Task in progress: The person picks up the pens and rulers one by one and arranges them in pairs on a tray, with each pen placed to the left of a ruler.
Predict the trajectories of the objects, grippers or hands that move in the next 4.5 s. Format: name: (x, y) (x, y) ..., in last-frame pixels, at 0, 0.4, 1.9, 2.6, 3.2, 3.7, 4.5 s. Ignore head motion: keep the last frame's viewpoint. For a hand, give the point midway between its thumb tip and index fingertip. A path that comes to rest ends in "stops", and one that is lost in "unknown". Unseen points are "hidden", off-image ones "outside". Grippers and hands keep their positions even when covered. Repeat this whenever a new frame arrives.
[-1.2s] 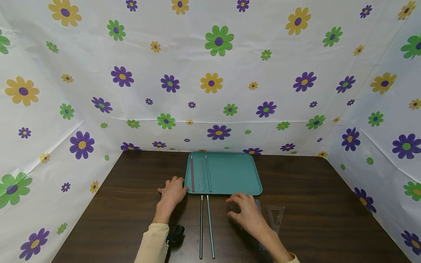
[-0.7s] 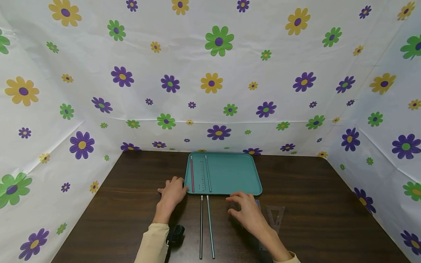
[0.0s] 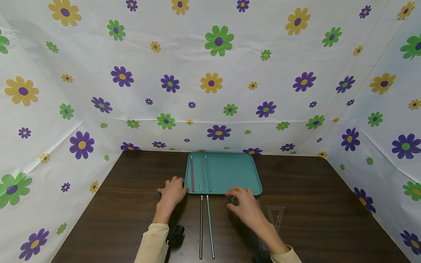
small clear triangle ruler: (236, 202) (234, 197) (231, 191) (228, 188) (226, 185) (225, 184) (222, 182)
right hand: (229, 202) (229, 198) (227, 192) (225, 189) (224, 188) (223, 187) (220, 184)

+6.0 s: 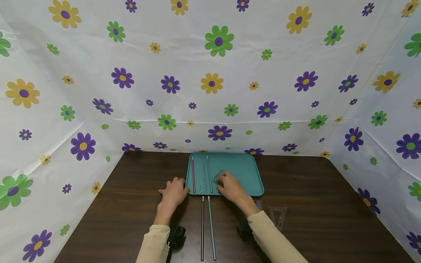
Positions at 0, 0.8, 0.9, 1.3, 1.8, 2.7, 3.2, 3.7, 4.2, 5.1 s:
right hand: (219, 186) (218, 183) (218, 182) (219, 182) (219, 182) (216, 185) (210, 190) (204, 196) (200, 203) (199, 214)

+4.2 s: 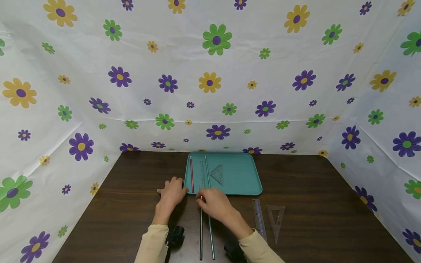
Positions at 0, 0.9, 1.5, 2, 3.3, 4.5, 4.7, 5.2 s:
black pencil: (201, 227) (201, 227) (199, 227) (198, 229) (200, 226) (207, 204) (209, 200) (213, 191)
right hand: (199, 202) (197, 214) (197, 221) (197, 226) (198, 218) (206, 201) (207, 198) (212, 191)

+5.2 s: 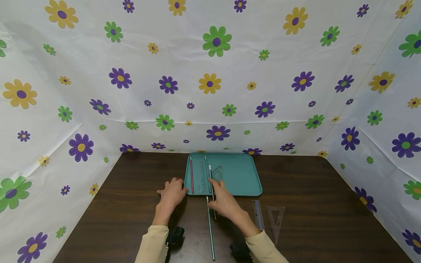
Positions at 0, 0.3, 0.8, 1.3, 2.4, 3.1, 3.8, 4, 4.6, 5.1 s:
black pencil: (212, 191) (215, 189) (220, 185) (223, 181) (226, 177) stops
right hand: (212, 191) (215, 189) (221, 186) (225, 184) (229, 180) (228, 183) (227, 183) (227, 183) (227, 185) (228, 186)

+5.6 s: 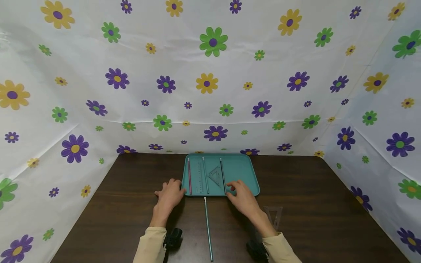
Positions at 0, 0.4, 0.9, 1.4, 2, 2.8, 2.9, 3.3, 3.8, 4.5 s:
clear bluish straight ruler: (256, 207) (256, 207) (256, 207) (256, 207) (256, 207) (256, 207) (256, 207) (257, 225) stops
right hand: (229, 191) (232, 192) (235, 196) (240, 201) (249, 208) (252, 209) (252, 209) (254, 208) (254, 206) (251, 215)

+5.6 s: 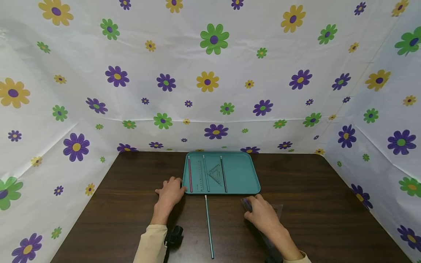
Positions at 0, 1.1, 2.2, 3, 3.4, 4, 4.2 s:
clear bluish straight ruler: (258, 222) (254, 208) (246, 196) (240, 188) (237, 185) (232, 182) (231, 179)
right hand: (250, 209) (246, 195) (241, 189) (237, 186) (236, 183) stops

